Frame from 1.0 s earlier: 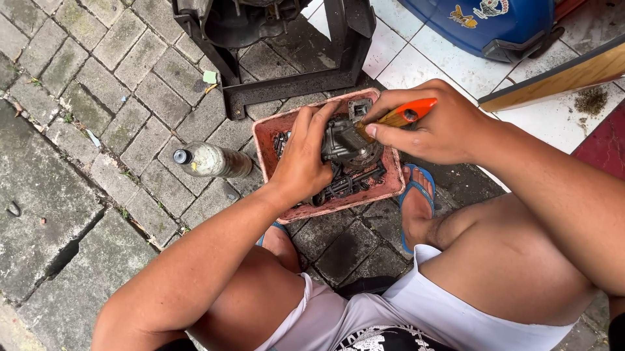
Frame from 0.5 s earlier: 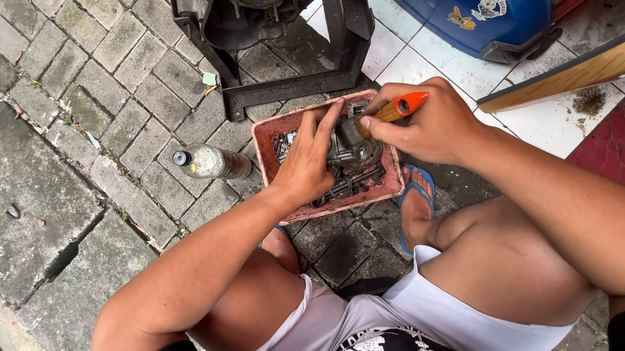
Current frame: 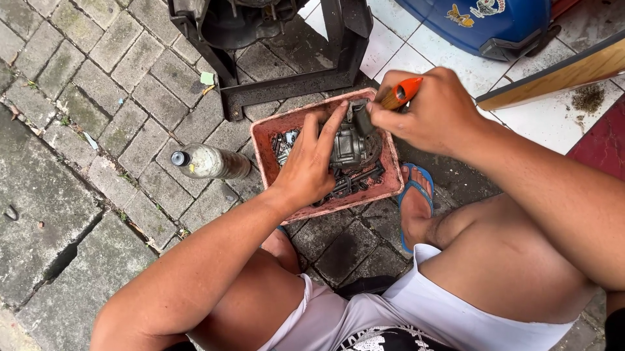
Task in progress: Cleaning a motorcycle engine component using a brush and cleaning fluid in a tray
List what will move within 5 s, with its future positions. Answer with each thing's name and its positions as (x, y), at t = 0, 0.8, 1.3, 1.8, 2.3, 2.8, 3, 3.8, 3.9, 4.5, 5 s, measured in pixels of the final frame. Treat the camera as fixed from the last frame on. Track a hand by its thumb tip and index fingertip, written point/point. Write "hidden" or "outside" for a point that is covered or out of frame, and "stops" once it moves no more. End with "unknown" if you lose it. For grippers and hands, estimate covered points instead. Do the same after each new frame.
orange-tipped wooden brush: (393, 98) (397, 99) (392, 111) (376, 140) (380, 131) (376, 134) (377, 135) (380, 134) (384, 137) (378, 147) (379, 154)
grey metal carburetor body: (352, 144) (348, 142) (345, 144) (333, 148) (336, 148) (336, 153) (336, 153) (336, 151) (336, 151) (334, 147) (335, 146)
left hand: (319, 170)/(342, 103) (319, 166)/(334, 103) (321, 161)/(333, 121) (324, 166)/(329, 133) (334, 164)/(328, 130) (335, 154)/(326, 135) (334, 153)/(322, 140) (327, 141)/(318, 140) (325, 139)/(316, 138) (315, 133)/(308, 138) (318, 133)/(314, 139)
right hand: (373, 103)/(381, 105) (380, 106)/(387, 109) (377, 116)/(378, 116) (361, 146)/(357, 145) (363, 143)/(354, 137) (371, 143)/(357, 137) (373, 141)/(362, 139) (362, 142)/(367, 140) (365, 146)/(369, 146) (374, 156)/(369, 154) (371, 163)/(366, 161)

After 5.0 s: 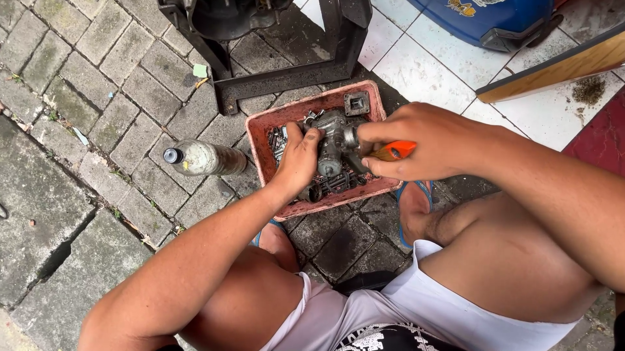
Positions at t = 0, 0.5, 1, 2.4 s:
orange-tipped wooden brush: (383, 153) (391, 148) (385, 164) (377, 180)
left hand: (318, 130)/(312, 136) (306, 125)/(306, 132) (306, 123)/(303, 134) (323, 127)/(304, 134)
right hand: (374, 162)/(368, 160) (366, 159)/(369, 156) (369, 173)/(374, 170) (393, 191)/(360, 176)

